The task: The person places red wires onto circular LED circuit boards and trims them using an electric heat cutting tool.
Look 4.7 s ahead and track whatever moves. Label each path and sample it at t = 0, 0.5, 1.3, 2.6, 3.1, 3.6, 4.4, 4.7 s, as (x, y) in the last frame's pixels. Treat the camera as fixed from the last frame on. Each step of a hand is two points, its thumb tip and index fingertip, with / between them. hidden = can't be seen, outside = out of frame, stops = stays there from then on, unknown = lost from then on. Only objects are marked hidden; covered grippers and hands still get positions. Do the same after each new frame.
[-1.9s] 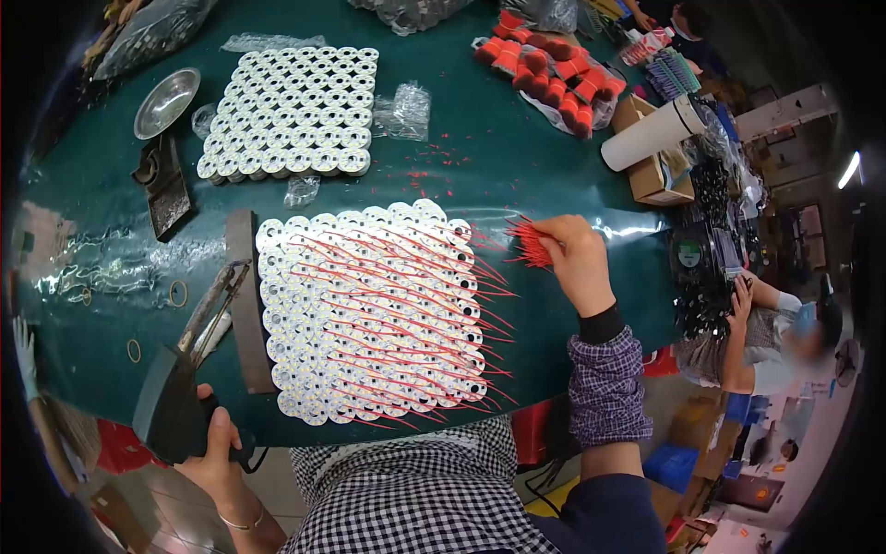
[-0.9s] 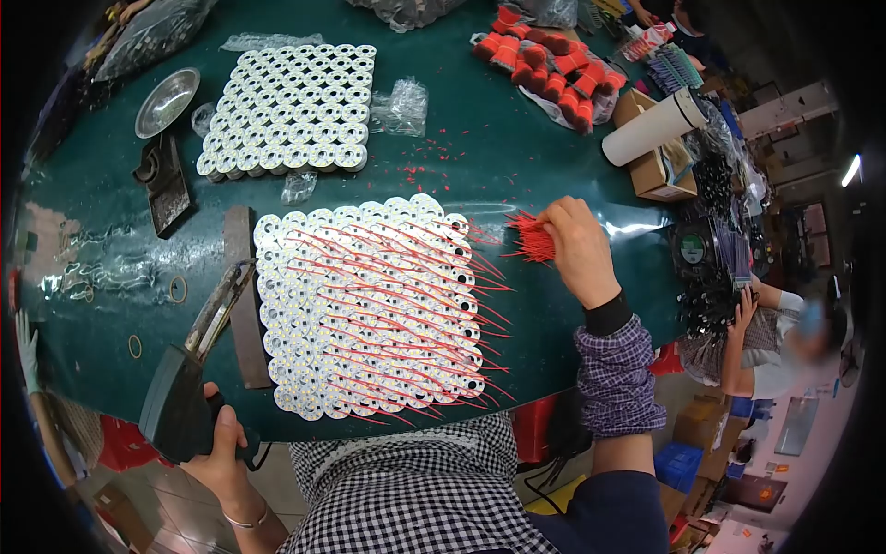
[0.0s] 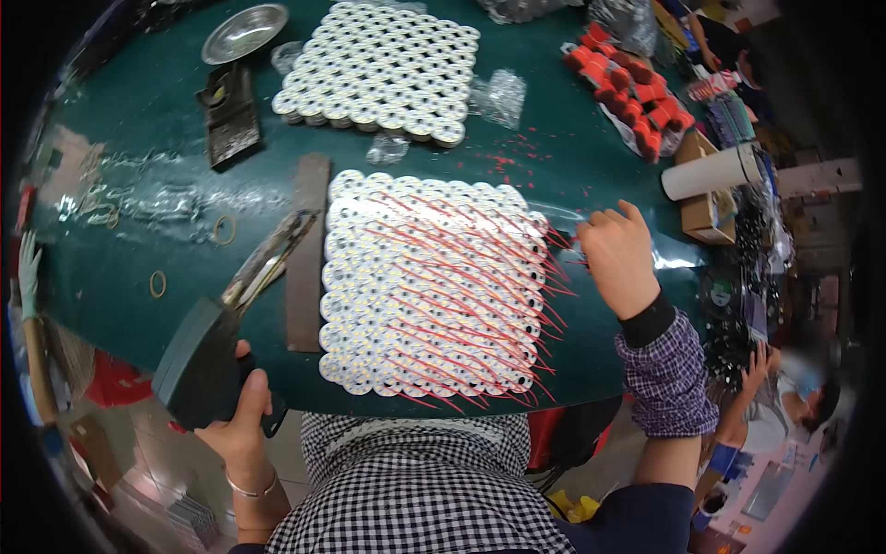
dark green soldering gun: (205, 349) (199, 359) (254, 344) (247, 352) (251, 357) (265, 356) (259, 375) (268, 377)
small bunch of red wires: (576, 242) (563, 240) (372, 257) (398, 270) (356, 268) (357, 267) (366, 289) (364, 288)
left hand: (254, 372)/(211, 335) (249, 383)/(211, 345) (276, 372)/(263, 347) (272, 375)/(257, 354) (271, 382)/(257, 358) (280, 384)/(270, 364) (277, 397)/(263, 370) (285, 400)/(273, 376)
right hand: (590, 246)/(589, 245) (583, 245)/(584, 245) (395, 272)/(383, 253) (420, 291)/(410, 267) (382, 285)/(366, 263) (382, 284)/(367, 261) (390, 305)/(378, 285) (387, 302)/(378, 285)

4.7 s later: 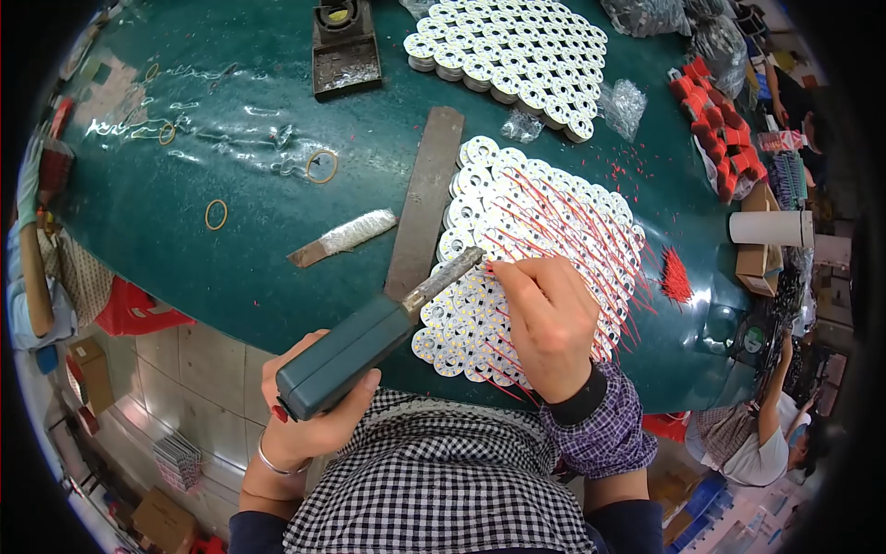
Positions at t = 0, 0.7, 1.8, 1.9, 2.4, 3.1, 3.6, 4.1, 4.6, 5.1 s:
dark green soldering gun: (356, 346) (346, 357) (350, 359) (347, 361) (329, 377) (354, 380) (330, 390) (340, 391) (345, 391) (317, 404)
small bunch of red wires: (489, 266) (489, 268) (476, 277) (475, 276) (486, 301) (481, 303) (480, 302) (469, 314) (468, 310) (479, 314)
left hand: (372, 375)/(364, 346) (367, 386)/(359, 359) (361, 385)/(354, 365) (359, 389)/(352, 367) (353, 403)/(340, 371) (366, 408)/(359, 384) (357, 414)/(346, 386) (354, 415)/(346, 388) (356, 413)/(347, 393) (344, 428)/(333, 401)
right hand: (509, 285)/(507, 266) (509, 289)/(507, 266) (502, 296)/(493, 275) (501, 296)/(493, 275) (509, 320)/(501, 303) (504, 319)/(496, 305) (504, 321)/(496, 305) (488, 325)/(484, 315) (487, 324)/(484, 313) (500, 337)/(494, 320)

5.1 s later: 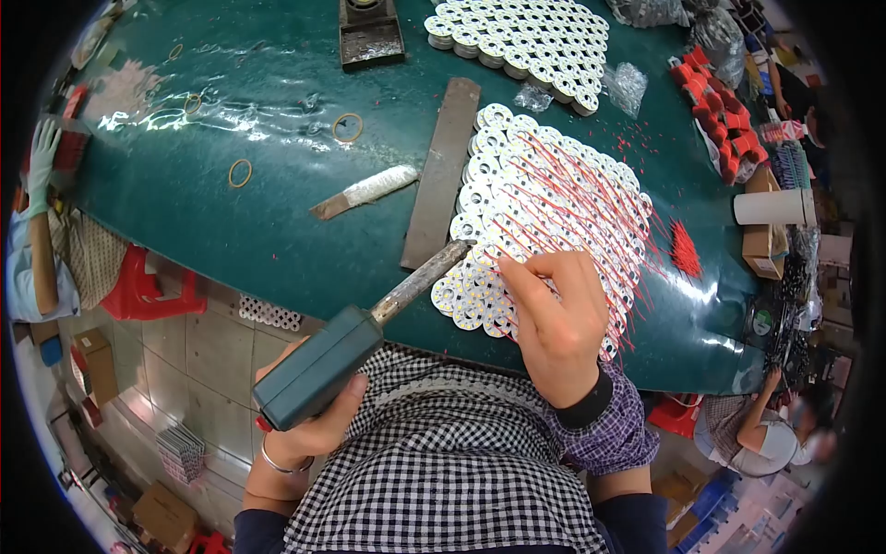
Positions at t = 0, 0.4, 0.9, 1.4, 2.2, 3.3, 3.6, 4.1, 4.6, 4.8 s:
dark green soldering gun: (331, 356) (341, 363) (359, 366) (364, 361) (347, 372) (341, 364) (362, 344) (356, 345) (308, 346) (309, 342)
small bunch of red wires: (498, 259) (491, 280) (490, 283) (489, 282) (477, 288) (490, 266) (484, 257) (484, 254) hidden hidden
left hand: (358, 384)/(349, 352) (363, 390)/(354, 359) (375, 392)/(368, 367) (377, 391)/(371, 372) (365, 397)/(357, 373) (363, 391)/(353, 364) (377, 371)/(370, 346) (376, 373)/(369, 348) (348, 370)/(325, 334) (350, 367)/(322, 325)
right hand: (519, 284)/(514, 262) (512, 301)/(509, 281) (511, 302)/(507, 284) (513, 302)/(506, 287) (493, 305)/(493, 293) (507, 298)/(502, 278) (507, 284)/(499, 261) (506, 283)/(500, 260) (621, 281)/(622, 264) (683, 259)/(684, 253)

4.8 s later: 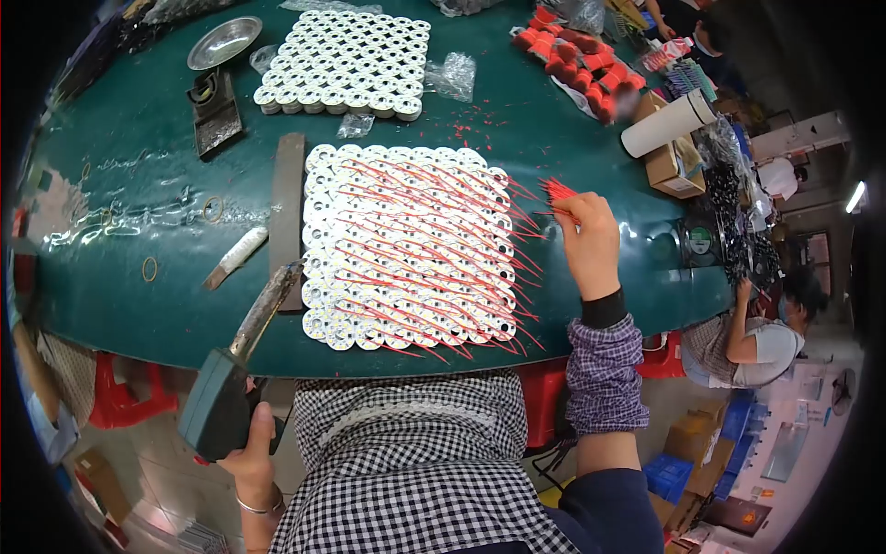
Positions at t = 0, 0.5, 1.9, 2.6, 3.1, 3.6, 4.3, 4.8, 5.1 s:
dark green soldering gun: (221, 392) (228, 397) (264, 425) (280, 429) (268, 438) (268, 440) (272, 439) (278, 437) (269, 450)
small bunch of red wires: hidden (549, 189) (344, 337) (347, 334) (346, 332) (335, 347) stops
left hand: (261, 406)/(228, 376) (269, 411)/(238, 380) (293, 447)/(278, 431) (301, 448)/(290, 436) (297, 454)/(281, 438) (294, 456)/(278, 440) (296, 458)/(282, 442) (299, 456)/(288, 447) (298, 466)/(282, 448)
right hand: (559, 214)/(558, 208) (552, 203)/(554, 201) (365, 344)/(351, 337) (365, 342)/(356, 332) (365, 341)/(357, 334) (348, 346)/(344, 344) stops

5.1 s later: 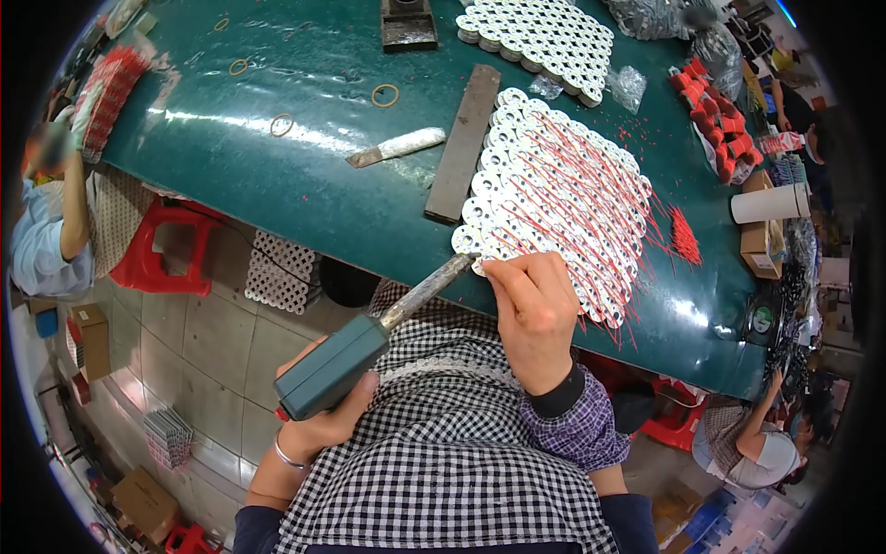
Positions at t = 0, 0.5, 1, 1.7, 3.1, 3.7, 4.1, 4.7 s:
dark green soldering gun: (345, 356) (357, 352) (367, 349) (309, 353) (146, 427) (279, 284) (513, 260) (505, 255)
white panel of round LED boards with red wires: (555, 195) (555, 195) (555, 195) (558, 201) (232, 98) stops
left hand: (370, 384)/(362, 358) (377, 380)/(370, 358) (382, 375)/(375, 359) (346, 379)/(331, 354) (168, 404)/(152, 396) (348, 302)/(311, 258) (549, 296)/(528, 237) (539, 294)/(530, 239)
right hand: (497, 276)/(496, 265) (496, 273)/(499, 267) (495, 274)/(498, 268) (493, 286)/(497, 264) (167, 182)/(165, 176) (702, 234)/(702, 229) (692, 239)/(694, 227) (696, 237)/(698, 233)

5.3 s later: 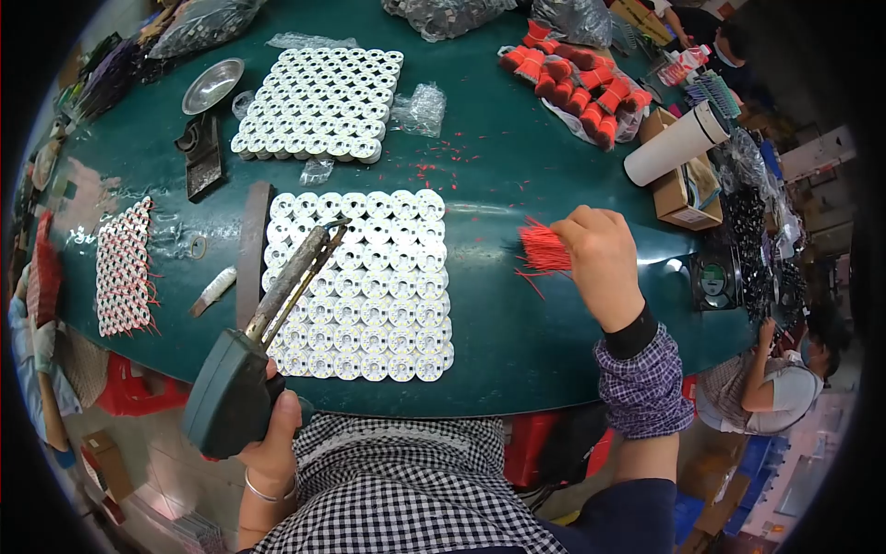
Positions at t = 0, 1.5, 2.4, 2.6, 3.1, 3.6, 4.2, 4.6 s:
dark green soldering gun: (234, 379) (260, 286) (345, 252) (350, 252) (352, 255) (327, 261) (330, 265) (335, 268)
small bunch of red wires: (550, 229) (453, 206) (433, 209) (432, 209) (433, 209) (433, 208) (428, 215) (429, 217)
left hand: (288, 395)/(256, 360) (302, 337)/(272, 270) (358, 282)/(351, 264) (359, 280)/(354, 263) (359, 282)/(354, 264) (350, 292)/(342, 271) (350, 297)/(344, 280) (351, 300)/(347, 284)
right hand: (568, 235)/(562, 232) (475, 214)/(466, 203) (454, 223)/(446, 201) (453, 224)/(446, 201) (455, 224)/(446, 200) (454, 222)/(447, 200) (448, 231)/(439, 207) (449, 231)/(441, 208)

